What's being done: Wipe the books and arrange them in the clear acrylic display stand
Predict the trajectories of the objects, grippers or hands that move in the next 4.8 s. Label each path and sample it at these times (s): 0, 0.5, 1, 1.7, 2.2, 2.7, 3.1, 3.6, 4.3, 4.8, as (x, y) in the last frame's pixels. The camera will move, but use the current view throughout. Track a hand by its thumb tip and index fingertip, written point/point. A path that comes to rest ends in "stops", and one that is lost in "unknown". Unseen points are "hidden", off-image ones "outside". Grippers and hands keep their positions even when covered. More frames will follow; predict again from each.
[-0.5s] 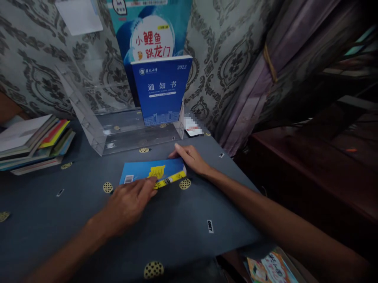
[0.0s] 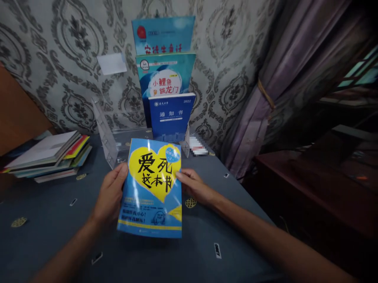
blue book with yellow heart: (152, 186) (168, 201) (168, 202) (166, 200) (167, 198) (165, 202) (167, 204) (168, 204) (149, 205) (150, 207)
left hand: (136, 164)/(137, 170) (146, 184)/(138, 196) (146, 186)/(150, 180) (148, 186)/(149, 181) (147, 186)/(149, 179) (147, 186)/(149, 181) (148, 184)/(150, 179) (150, 179)/(146, 172) (150, 172)/(149, 168) (173, 194)/(169, 173)
right hand: (175, 171)/(166, 177) (171, 179)/(182, 191) (147, 190)/(142, 177) (167, 194)/(165, 178) (141, 266)/(131, 244) (168, 236)/(162, 207) (163, 187)/(161, 174) (169, 181)/(166, 170) (174, 174)/(173, 168) (179, 166)/(177, 164)

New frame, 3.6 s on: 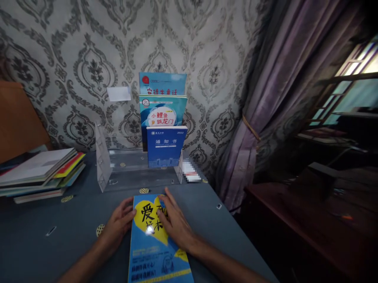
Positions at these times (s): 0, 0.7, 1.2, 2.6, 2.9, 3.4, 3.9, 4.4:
blue book with yellow heart: (156, 238) (135, 239) (136, 241) (125, 248) (125, 250) (126, 249) (125, 247) (124, 230)
left hand: (140, 207)/(136, 198) (141, 198)/(140, 194) (162, 226)/(160, 200) (163, 222)/(157, 219) (163, 220)/(157, 219) (163, 224)/(157, 218) outside/(131, 244) (136, 278)/(138, 241)
right hand: (159, 210)/(158, 197) (165, 202)/(164, 194) (171, 193)/(168, 191) (166, 202)/(163, 205) (166, 201)/(163, 206) (164, 207)/(166, 218) (159, 217)/(160, 225) (146, 202)/(140, 203)

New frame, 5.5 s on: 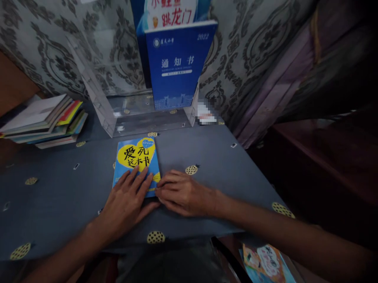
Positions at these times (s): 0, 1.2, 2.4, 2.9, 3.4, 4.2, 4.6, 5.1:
blue book with yellow heart: (137, 167) (140, 172) (148, 156) (148, 158) (161, 153) (154, 138) (167, 85) (180, 36)
left hand: (154, 197)/(153, 176) (120, 154)/(119, 148) (146, 154)/(146, 153) unknown
right hand: (160, 199)/(158, 201) (147, 160)/(148, 143) (163, 162)/(163, 151) (161, 166)/(160, 147) (179, 163)/(170, 162) (168, 144)/(162, 129) (184, 97)/(178, 79) (194, 53)/(191, 40)

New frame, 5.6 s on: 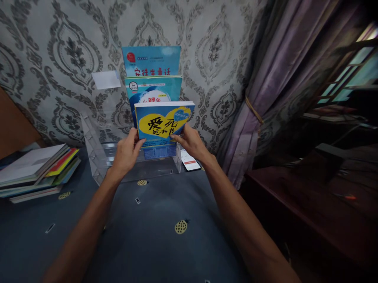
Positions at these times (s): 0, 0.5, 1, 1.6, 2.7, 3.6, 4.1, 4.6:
blue book with yellow heart: (162, 126) (160, 130) (159, 136) stops
left hand: (145, 138)/(140, 140) (145, 142)/(142, 142) (146, 145)/(140, 143) (146, 142)/(142, 141) (145, 141)/(144, 140) (145, 141)/(143, 129) (134, 137)/(139, 125) (137, 136)/(140, 118)
right hand: (171, 135)/(170, 126) (172, 137)/(173, 130) (173, 136)/(176, 129) (176, 135)/(174, 130) (178, 136)/(175, 133) (172, 129)/(170, 123) (172, 131)/(172, 125) (169, 130)/(171, 121)

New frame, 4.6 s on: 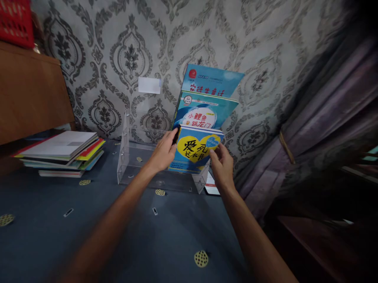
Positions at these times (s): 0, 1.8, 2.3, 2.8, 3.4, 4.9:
thin white booklet: (60, 145) (60, 145) (60, 145) (60, 145) (54, 144) (126, 245)
left hand: (175, 145)/(181, 128) (166, 145)/(172, 142) unknown
right hand: (209, 149)/(209, 139) (214, 150)/(222, 139) (201, 156)/(197, 150) (131, 234)/(123, 234) (132, 234)/(122, 233) (146, 205)/(139, 198)

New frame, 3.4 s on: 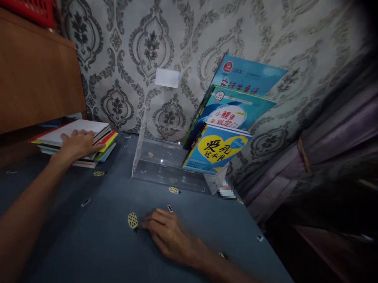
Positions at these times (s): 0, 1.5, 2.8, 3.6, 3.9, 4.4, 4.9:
thin white booklet: (74, 133) (150, 241) (176, 232) (175, 234) (177, 236) (177, 235) (176, 244)
left hand: (104, 142)/(91, 138) (156, 213)/(165, 210) (161, 227)/(169, 218) unknown
right hand: (150, 231)/(140, 230) (166, 203)/(156, 196) (175, 225)/(167, 209) (152, 246)/(140, 236) outside/(134, 281) (196, 221)/(187, 208) (221, 277)/(210, 268)

